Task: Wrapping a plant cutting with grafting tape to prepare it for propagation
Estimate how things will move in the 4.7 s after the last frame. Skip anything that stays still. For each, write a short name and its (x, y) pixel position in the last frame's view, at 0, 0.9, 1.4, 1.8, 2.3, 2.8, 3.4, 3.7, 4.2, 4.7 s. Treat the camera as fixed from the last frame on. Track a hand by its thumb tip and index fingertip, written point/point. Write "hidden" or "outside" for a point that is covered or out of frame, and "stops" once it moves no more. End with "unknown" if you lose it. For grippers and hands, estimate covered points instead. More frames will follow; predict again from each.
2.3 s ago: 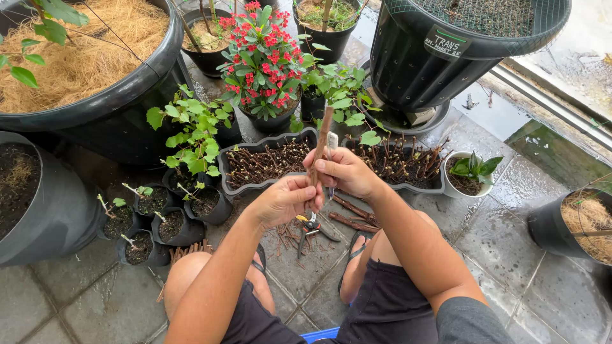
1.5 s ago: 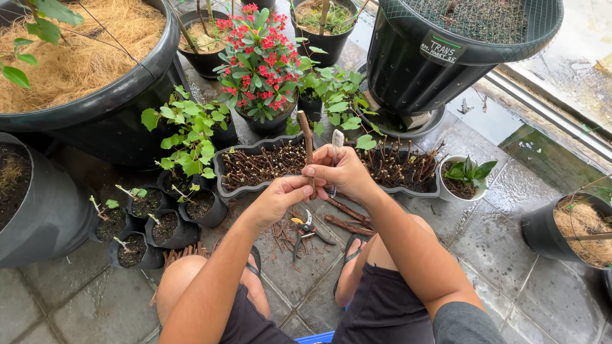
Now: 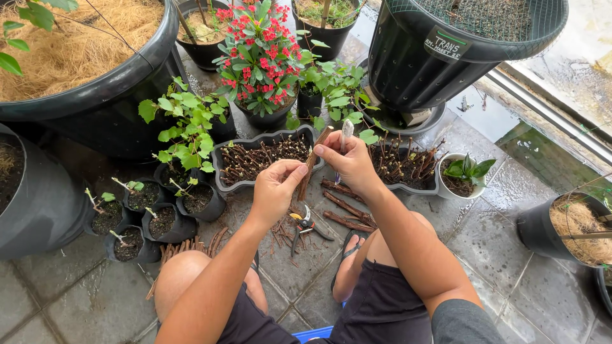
brown woody plant cutting: (312, 162) (305, 159) (298, 153) (310, 155) (337, 136) (306, 157) (308, 159) (308, 161) (304, 160) (289, 157)
small knife with white-wrapped handle: (343, 147) (327, 154) (312, 154) (334, 148) (358, 139) (332, 150) (338, 146) (336, 146) (328, 152) (365, 139)
left hand: (305, 168)/(306, 169) (297, 168)/(296, 172) (289, 166)/(289, 170) (261, 154)/(265, 156) (279, 169)/(270, 157) (302, 167)/(308, 161) (308, 172)/(310, 163) (308, 175)/(309, 167) (302, 167)/(307, 165) (285, 159)/(298, 162)
right hand: (316, 147)/(324, 147) (301, 168)/(301, 146) (297, 161)/(298, 144) (319, 149)/(320, 137) (343, 131)/(343, 115) (310, 152)/(302, 134) (316, 149)/(314, 145) (316, 149)/(314, 147) (315, 157)/(316, 158) (348, 135)/(345, 137)

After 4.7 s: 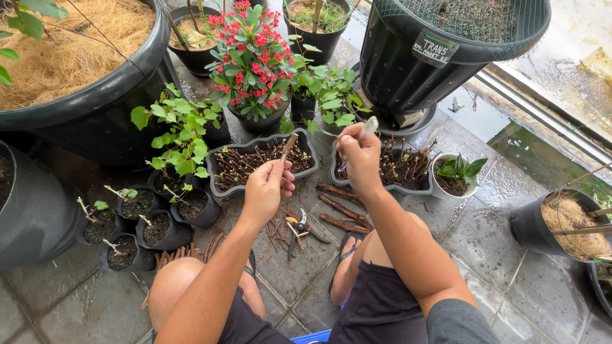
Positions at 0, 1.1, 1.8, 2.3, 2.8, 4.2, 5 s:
brown woody plant cutting: (283, 161) (289, 168) (292, 173) (297, 178) (294, 188) (281, 187) (226, 155)
small knife with white-wrapped handle: (358, 141) (311, 163) (311, 165) (314, 165) (313, 172) (302, 177) (316, 170)
left hand: (278, 163)/(291, 165) (276, 164)/(278, 162) (273, 156)/(276, 157) (275, 158)/(281, 163) (278, 163)/(287, 161) (277, 160)/(283, 153) (177, 136)/(189, 126)
right hand: (340, 138)/(338, 140) (292, 181)/(293, 167) (291, 182)/(291, 167) (290, 176)/(286, 174) (287, 184)/(280, 183) (282, 179)/(283, 180) (292, 178)/(302, 185)

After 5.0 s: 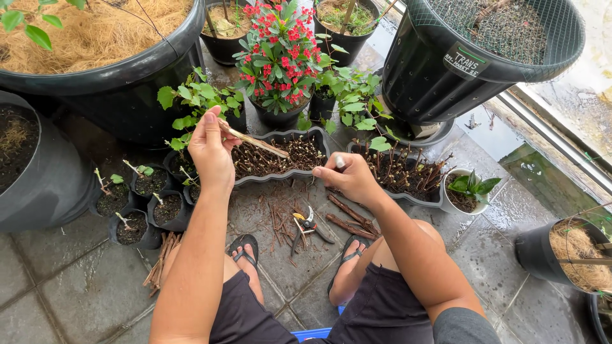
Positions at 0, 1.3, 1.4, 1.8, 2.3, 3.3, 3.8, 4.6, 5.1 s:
brown woody plant cutting: (252, 141) (290, 148) (295, 151) (301, 156) (303, 160) (292, 141) (292, 145) (314, 167) (311, 176)
small knife with white-wrapped handle: (339, 166) (348, 165) (349, 165) (354, 168) (355, 174) (331, 168) (326, 171) (336, 163) (330, 171)
left hand: (209, 116)/(221, 108) (280, 138)/(284, 139) (283, 140)/(287, 142) (289, 143)/(295, 145) (291, 146)/(300, 145) (290, 144)/(290, 140) (287, 147)/(289, 144) (301, 152)/(303, 149) (292, 162)/(293, 162)
right hand: (315, 171)/(324, 179) (310, 166)/(312, 158) (312, 168)/(314, 158) (315, 172)/(316, 162) (316, 177)/(317, 169) (301, 182)/(306, 172) (301, 184)/(308, 174) (307, 167)/(311, 157) (304, 176)/(307, 167)

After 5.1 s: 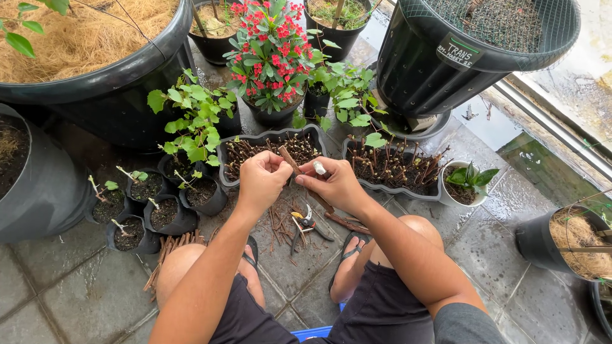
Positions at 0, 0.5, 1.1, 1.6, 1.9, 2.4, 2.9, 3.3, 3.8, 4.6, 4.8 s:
brown woody plant cutting: (304, 179) (308, 177) (310, 175) (301, 173) (300, 176) (313, 163) (303, 169) (301, 167) stops
small knife with white-wrapped handle: (322, 173) (331, 163) (337, 159) (329, 168) (326, 169) (340, 155) (333, 165) (329, 167) stops
left hand: (284, 165)/(285, 165) (282, 163)/(284, 163) (288, 157)/(289, 151) (286, 160)/(286, 159) (283, 163)/(285, 162) (282, 166)/(283, 170) (292, 162)/(287, 153) (290, 160)/(287, 155) (289, 163)/(284, 154) (288, 155)/(284, 148) (286, 152)/(283, 149)
right hand: (297, 180)/(299, 170) (302, 175)/(300, 168) (306, 171)/(303, 163) (300, 176)/(298, 168) (299, 177)/(296, 171) (312, 161)/(305, 157) (305, 170)/(299, 166) (299, 170)/(295, 165) (302, 170)/(300, 164) (300, 177)/(299, 168) (299, 181)/(301, 170)

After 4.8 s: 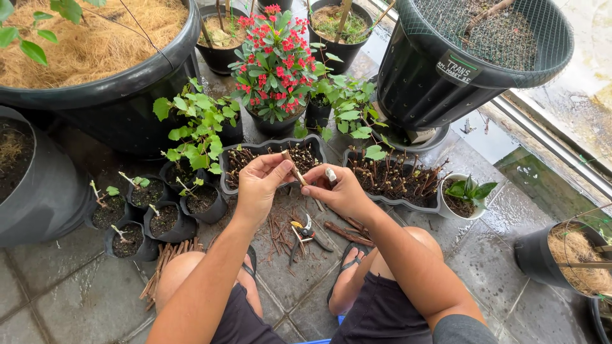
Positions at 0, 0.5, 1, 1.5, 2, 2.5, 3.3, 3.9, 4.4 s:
brown woody plant cutting: (301, 179) (303, 179) (301, 174) (313, 168) (312, 173) (299, 176) (312, 169) (300, 175) (299, 173)
small knife with white-wrapped handle: (332, 179) (334, 177) (333, 176) (345, 164) (341, 167) (332, 172) (342, 166) (332, 171) (331, 173)
left hand: (289, 161)/(287, 158) (290, 163)/(290, 156) (293, 163)/(290, 154) (286, 172)/(290, 163) (297, 170)/(299, 165) (287, 160)/(289, 161) (297, 166)/(290, 169) (294, 166)/(292, 150) (298, 170)/(299, 156)
right hand: (301, 190)/(304, 179) (301, 189)/(304, 179) (304, 184)/(306, 174) (309, 176)/(312, 164) (307, 177)/(306, 168) (301, 186)/(301, 176) (310, 179)/(313, 167) (304, 189)/(307, 176) (305, 188)/(308, 176)

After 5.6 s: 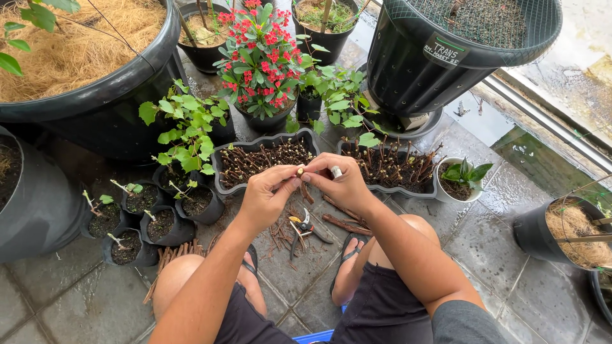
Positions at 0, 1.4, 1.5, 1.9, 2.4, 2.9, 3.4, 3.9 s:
brown woody plant cutting: (303, 183) (250, 156) (244, 153) (227, 153) (232, 152) (269, 165) (297, 180) (295, 180)
small knife with white-wrapped handle: (337, 175) (323, 188) (319, 194) (307, 214) (304, 214) (314, 176) stops
left hand: (300, 178)/(303, 168) (221, 140)/(218, 128) (213, 137)/(210, 125) (194, 136)/(192, 126) (201, 134)/(199, 127) (246, 144)/(245, 145) (281, 160)/(282, 159) (290, 175)/(292, 165)
right hand: (301, 174)/(303, 172) (311, 204)/(315, 203) (311, 213)/(315, 212) (316, 227)/(321, 227) (304, 241)/(310, 235) (294, 198)/(300, 193) (296, 189)/(301, 180) (295, 188)/(299, 181)

